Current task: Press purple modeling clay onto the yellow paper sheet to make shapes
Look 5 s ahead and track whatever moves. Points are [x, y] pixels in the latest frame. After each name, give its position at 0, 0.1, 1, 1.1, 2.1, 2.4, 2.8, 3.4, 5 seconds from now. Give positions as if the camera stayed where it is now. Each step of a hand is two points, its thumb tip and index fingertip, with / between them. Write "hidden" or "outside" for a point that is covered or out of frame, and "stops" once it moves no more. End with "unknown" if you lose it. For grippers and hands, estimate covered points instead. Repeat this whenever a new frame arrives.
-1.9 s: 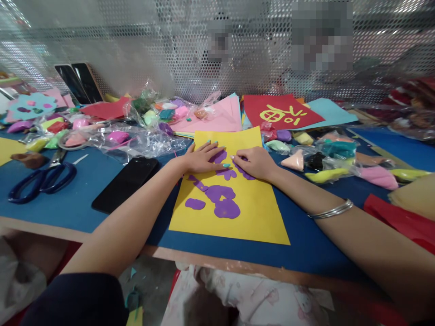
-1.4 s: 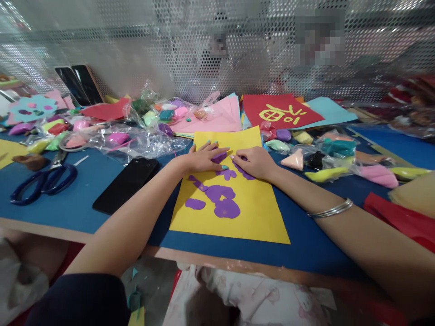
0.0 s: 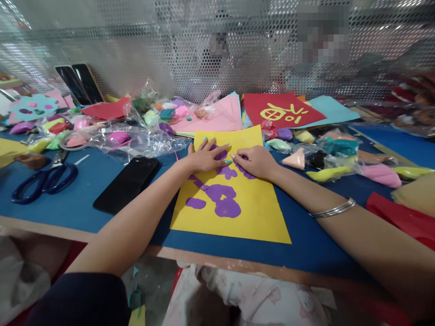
purple modeling clay lump: [244, 157] [244, 157] [244, 157] [244, 157] hidden hidden hidden hidden [238, 149]
right hand: [234, 156]/[240, 165] [235, 156]/[240, 165] [234, 156]/[241, 165] [234, 156]/[241, 165] [225, 169]/[245, 165] [222, 170]/[245, 165] [224, 164]/[247, 162] [228, 174]/[248, 165] [235, 148]/[233, 136]

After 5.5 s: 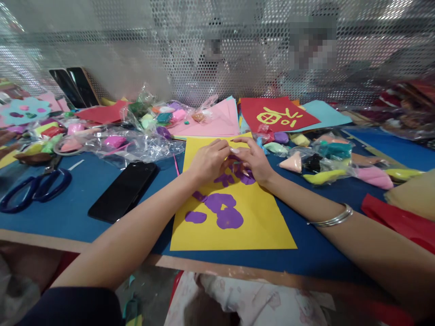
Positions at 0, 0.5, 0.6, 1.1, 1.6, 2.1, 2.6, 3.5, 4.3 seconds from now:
left hand: [233, 157]/[229, 157] [228, 146]/[228, 147] [229, 148]/[229, 149] [226, 149]/[226, 149] [225, 154]/[225, 152] [230, 157]/[229, 150] [227, 156]/[228, 153] [233, 157]/[221, 160] [231, 154]/[224, 156]
right hand: [232, 150]/[235, 143] [232, 151]/[230, 156] [229, 156]/[229, 157] [233, 151]/[235, 159] [231, 158]/[226, 159] [233, 156]/[227, 157] [225, 162]/[233, 163] [234, 152]/[237, 158] [227, 161]/[228, 164]

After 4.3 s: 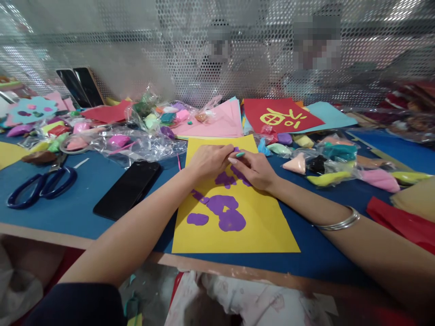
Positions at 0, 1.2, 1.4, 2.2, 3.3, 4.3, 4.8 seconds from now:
left hand: [235, 155]/[228, 157] [236, 154]/[221, 164] [234, 151]/[221, 162] [231, 149]/[224, 162] [231, 149]/[219, 160] [234, 155]/[226, 165] [235, 150]/[219, 162]
right hand: [230, 161]/[232, 164] [241, 148]/[245, 161] [237, 158]/[239, 164] [231, 159]/[235, 168] [234, 155]/[235, 164] [230, 160]/[230, 161] [225, 165]/[235, 168]

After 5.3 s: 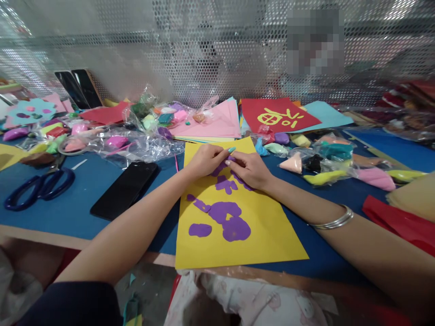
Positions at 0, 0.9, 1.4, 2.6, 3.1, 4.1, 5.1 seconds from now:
purple modeling clay lump: [230, 158] [234, 156] [232, 156] [234, 150] [233, 157] [233, 157] [233, 152]
left hand: [231, 149]/[216, 163] [231, 151]/[223, 155] [234, 154]/[225, 158] [226, 156]/[224, 157] [233, 166]/[228, 162] [232, 159]/[226, 158] [227, 150]/[222, 157]
right hand: [229, 162]/[234, 169] [229, 161]/[230, 166] [231, 161]/[229, 166] [226, 158]/[231, 159] [234, 147]/[240, 159] [227, 159]/[233, 167] [226, 156]/[233, 161]

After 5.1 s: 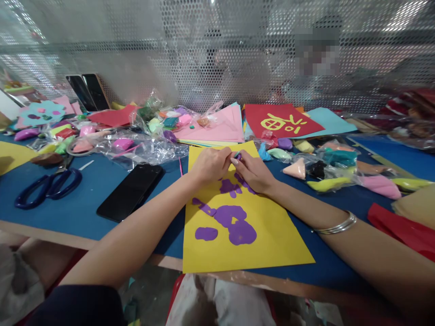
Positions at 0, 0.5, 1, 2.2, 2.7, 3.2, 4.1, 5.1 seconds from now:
left hand: [232, 155]/[227, 161] [233, 150]/[222, 164] [230, 153]/[233, 147] [222, 150]/[221, 147] [235, 160]/[228, 159] [232, 157]/[226, 161] [231, 158]/[223, 166] [237, 162]/[234, 160]
right hand: [231, 160]/[238, 166] [234, 158]/[237, 164] [235, 159]/[236, 160] [233, 166]/[239, 172] [233, 167]/[234, 171] [232, 168]/[233, 172] [234, 164]/[232, 161] [236, 168]/[232, 153]

